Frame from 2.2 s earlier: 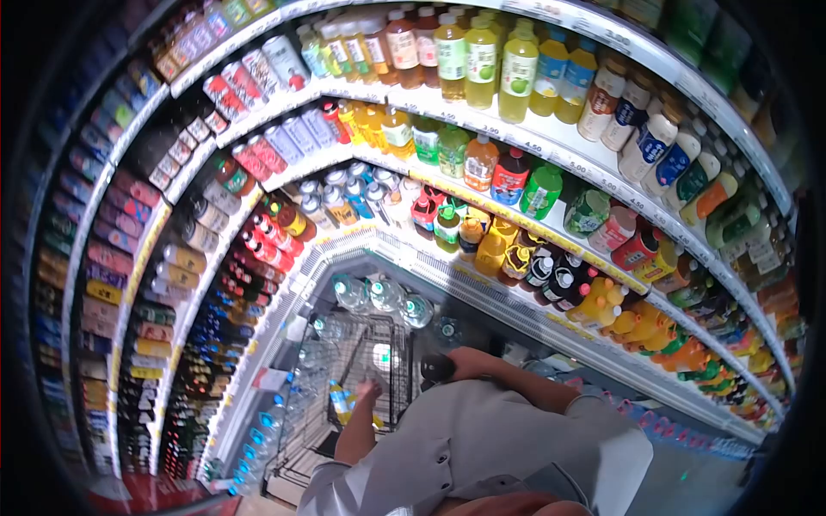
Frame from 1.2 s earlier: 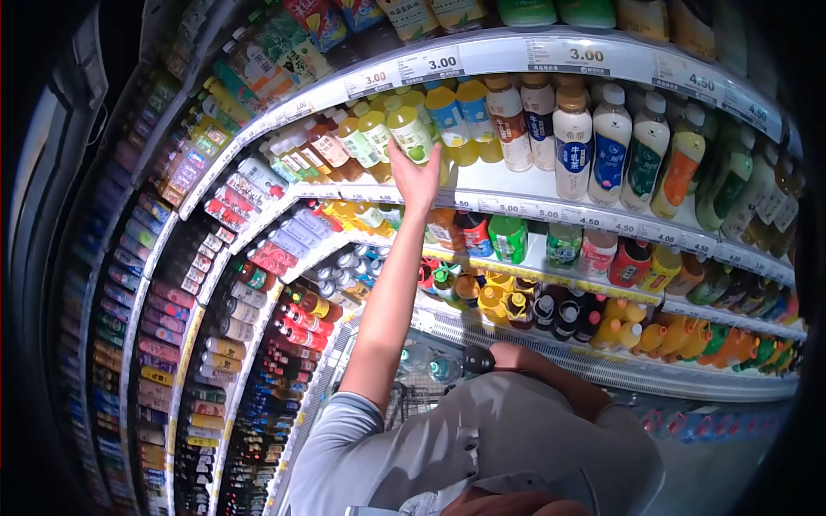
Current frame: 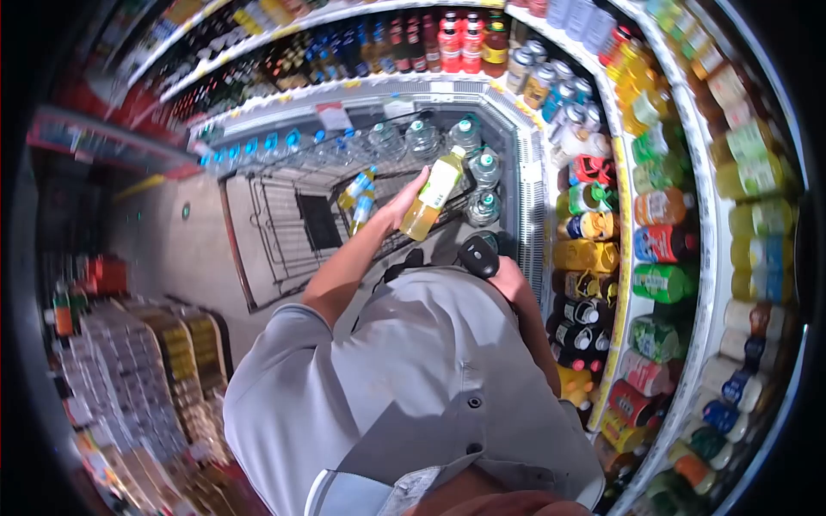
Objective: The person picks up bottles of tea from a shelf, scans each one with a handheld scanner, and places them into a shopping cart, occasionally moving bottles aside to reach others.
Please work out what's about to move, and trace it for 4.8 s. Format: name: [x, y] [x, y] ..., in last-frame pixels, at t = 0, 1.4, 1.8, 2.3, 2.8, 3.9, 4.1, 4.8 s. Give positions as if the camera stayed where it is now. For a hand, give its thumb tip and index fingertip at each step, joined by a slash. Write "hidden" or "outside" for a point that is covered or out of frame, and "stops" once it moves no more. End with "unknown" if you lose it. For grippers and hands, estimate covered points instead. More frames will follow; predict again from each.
black handheld barcode scanner: [479, 257] [408, 251] [423, 253] [460, 262] [513, 277] [527, 274] [516, 269] [452, 239]
yellow-green tea bottle with green fruit label: [434, 193] [393, 248] [394, 239] [382, 228] stops
yellow-green tea bottle with green fruit label: [756, 177] [756, 177] [756, 177] [756, 177] [756, 177] [705, 176] [582, 142] [391, 204]
left hand: [424, 167]/[446, 188] [380, 239]/[369, 223] [392, 226]/[390, 231] [422, 164]/[417, 163] [650, 164]/[651, 133] [713, 206]/[720, 139] [595, 118]/[598, 109] [398, 169]/[412, 183]
right hand: [476, 276]/[479, 267] [400, 265]/[412, 260] [414, 268]/[425, 262] [448, 278]/[459, 269] [498, 292]/[506, 285] [515, 300]/[523, 289] [504, 291]/[504, 280] [447, 255]/[450, 249]

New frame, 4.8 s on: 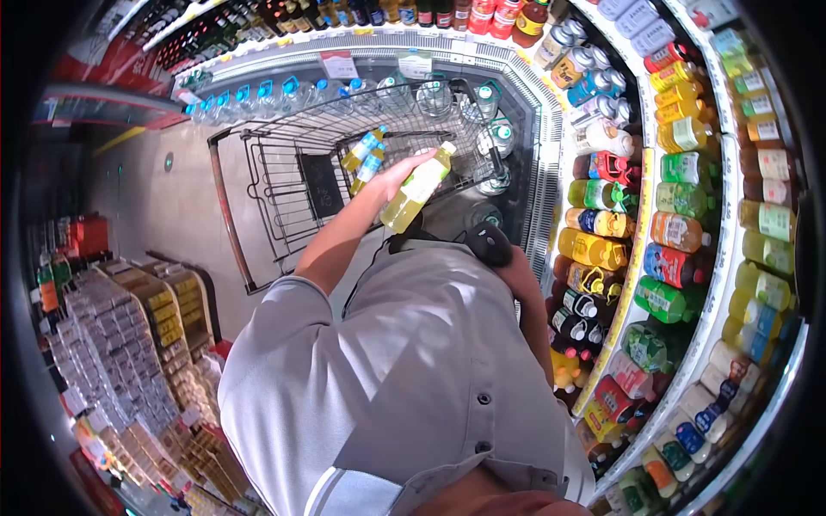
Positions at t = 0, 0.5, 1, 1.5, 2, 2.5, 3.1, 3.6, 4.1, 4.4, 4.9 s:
black handheld barcode scanner: [489, 244] [442, 223] [436, 227] [449, 251] [489, 263] [536, 281] [566, 320] [533, 290] [508, 279] [494, 263] [483, 237]
yellow-green tea bottle with green fruit label: [418, 188] [385, 176] [379, 195] [393, 198] [373, 188] stops
yellow tea bottle with pale green label: [775, 225] [775, 225] [775, 225] [775, 225] [775, 225] [775, 225] [777, 242] [655, 212] [484, 214] [459, 199] [401, 170]
left hand: [431, 151]/[444, 168] [405, 145]/[413, 159] [396, 207]/[398, 183] [389, 217]/[386, 218] [429, 162]/[430, 164] [675, 175]/[674, 170] [775, 261]/[785, 235] [667, 218]/[666, 199] [489, 182]/[494, 198] [475, 175]/[467, 174] [417, 166]/[410, 158]
right hand: [484, 262]/[485, 252] [441, 240]/[441, 232] [434, 245]/[436, 235] [441, 261]/[447, 257] [480, 277]/[485, 272] [524, 299]/[529, 292] [553, 333]/[556, 323] [528, 305]/[530, 296] [508, 297]/[508, 286] [499, 278]/[499, 269] [478, 255]/[483, 243]

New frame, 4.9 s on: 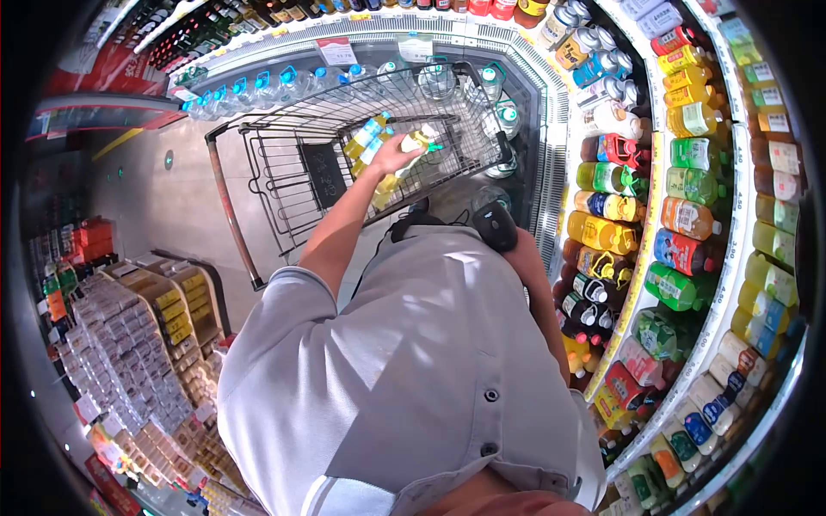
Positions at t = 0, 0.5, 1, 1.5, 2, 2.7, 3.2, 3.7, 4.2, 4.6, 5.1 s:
black handheld barcode scanner: [494, 226] [461, 228] [464, 239] [465, 230] [464, 232] [446, 227] [443, 217] [507, 214] [576, 232] [605, 261] [604, 256]
wire shopping cart: [351, 161] [351, 161] [367, 151] [358, 148] [339, 155] [356, 147] [356, 135] [368, 127] [331, 148] stops
yellow tea bottle with pale green label: [407, 157] [403, 182] [403, 168] stops
left hand: [423, 153]/[416, 144] [406, 189]/[400, 197] [444, 198]/[430, 192] [421, 192]/[408, 188] [402, 201]/[390, 192] [411, 194]/[397, 198] [409, 177]/[396, 181] [415, 173]/[399, 160] [670, 162]/[681, 142] unknown
right hand: [490, 244]/[494, 232] [452, 243]/[463, 239] [456, 252]/[464, 244] [460, 251]/[470, 240] [459, 252]/[468, 240] [440, 246]/[452, 234] [438, 240]/[447, 227] [496, 237]/[502, 224] [569, 254]/[571, 244] [595, 279]/[599, 268] [596, 272]/[598, 264]

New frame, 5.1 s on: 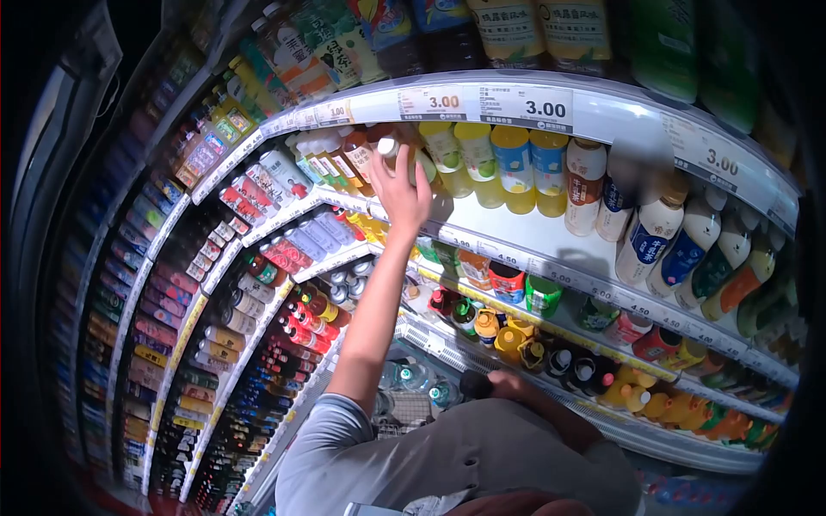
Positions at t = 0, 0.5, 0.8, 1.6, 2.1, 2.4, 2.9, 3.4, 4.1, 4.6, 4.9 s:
black handheld barcode scanner: [475, 384] [464, 390] [453, 400] [361, 471] [350, 501] [356, 504] [369, 500] [389, 478] [447, 424] [456, 412] [454, 421]
yellow tea bottle with pale green label: [413, 165] [370, 210] [361, 313] [325, 469] [328, 488] [342, 498] [377, 502] [364, 493] hidden hidden hidden
amber tea bottle with pink label: [393, 155] [393, 155] [393, 155] [393, 155] [393, 155] [393, 155] [393, 155] [393, 155] [391, 153] [395, 171] [371, 201]
left hand: [418, 168]/[409, 147] [365, 216]/[331, 207] [344, 307]/[322, 288] [294, 445]/[321, 450] [312, 462]/[332, 465] [330, 473]/[346, 478] [388, 495]/[392, 495] [347, 457]/[349, 457] [392, 174]/[386, 156] [409, 167]/[400, 151] [365, 196]/[348, 182]
right hand: [484, 398]/[483, 390] [476, 401]/[477, 394] [464, 411]/[464, 404] [366, 477]/[368, 469] [353, 506]/[356, 499] [356, 512]/[362, 506] [377, 510]/[379, 502] [394, 491]/[398, 481] [451, 442]/[455, 430] [462, 429]/[464, 418] [459, 434]/[462, 426]

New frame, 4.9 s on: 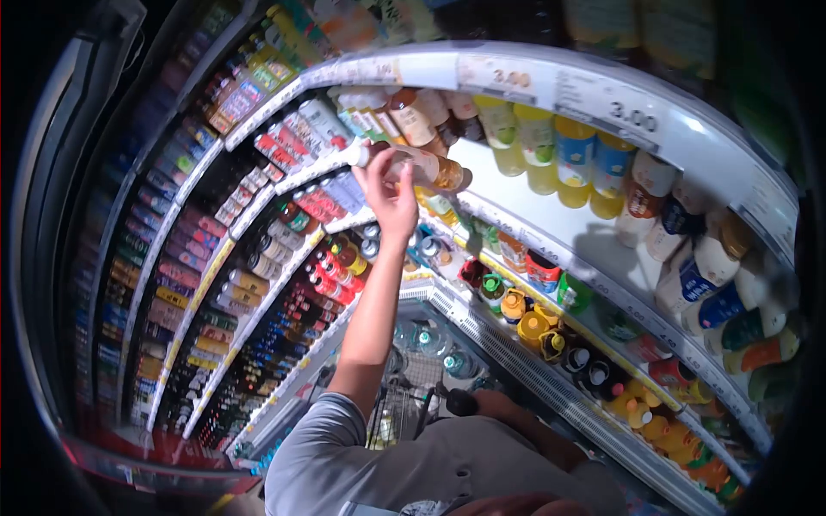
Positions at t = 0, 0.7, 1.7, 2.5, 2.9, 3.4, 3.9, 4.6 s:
black handheld barcode scanner: [462, 402] [417, 419] [345, 449] [362, 454] [393, 435] [443, 404] [474, 389] [412, 418]
amber tea bottle with pink label: [413, 168] [346, 410] [340, 442] [345, 463] stops
amber tea bottle with cream label: [413, 121] [413, 121] [413, 121] [413, 121] [413, 121] [413, 121] [415, 128] [360, 369]
left hand: [407, 165]/[389, 148] [306, 382]/[317, 385] [309, 422]/[315, 425] [381, 447]/[385, 445] [365, 393]/[367, 390] [407, 193]/[393, 177] [434, 130]/[390, 115] [349, 348]/[347, 339]
right hand: [464, 417]/[469, 408] [425, 431]/[425, 426] [347, 456]/[350, 450] [364, 466]/[373, 458] [394, 447]/[399, 438] [442, 421]/[451, 412] [473, 406]/[480, 396] [417, 432]/[420, 425]

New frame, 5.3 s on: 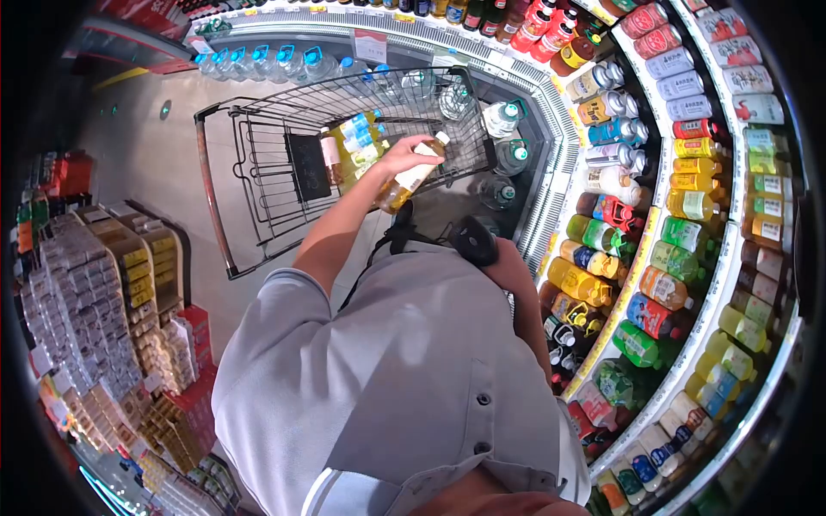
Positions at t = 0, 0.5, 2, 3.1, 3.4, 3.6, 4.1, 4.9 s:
black handheld barcode scanner: [472, 241] [462, 227] [721, 327] [704, 327] [712, 289] [677, 237] [543, 160] [517, 186]
amber tea bottle with cream label: [413, 173] [371, 171] hidden hidden hidden [350, 167] stops
amber tea bottle with wide translucent cap: [769, 232] [769, 232] [769, 232] [731, 234] [692, 158] [643, 92] [515, 36] [475, 67]
left hand: [440, 160]/[435, 141] [391, 176]/[390, 154] [757, 261]/[775, 247] [764, 283]/[778, 242] [756, 191]/[749, 133] [715, 105]/[678, 36] outside [493, 40]/[497, 9]
right hand: [471, 261]/[474, 249] [456, 244]/[461, 241] [720, 322]/[719, 321] [709, 320]/[716, 308] [705, 282]/[715, 269] [657, 227]/[683, 210] [502, 136]/[549, 90] [522, 210]/[523, 183]

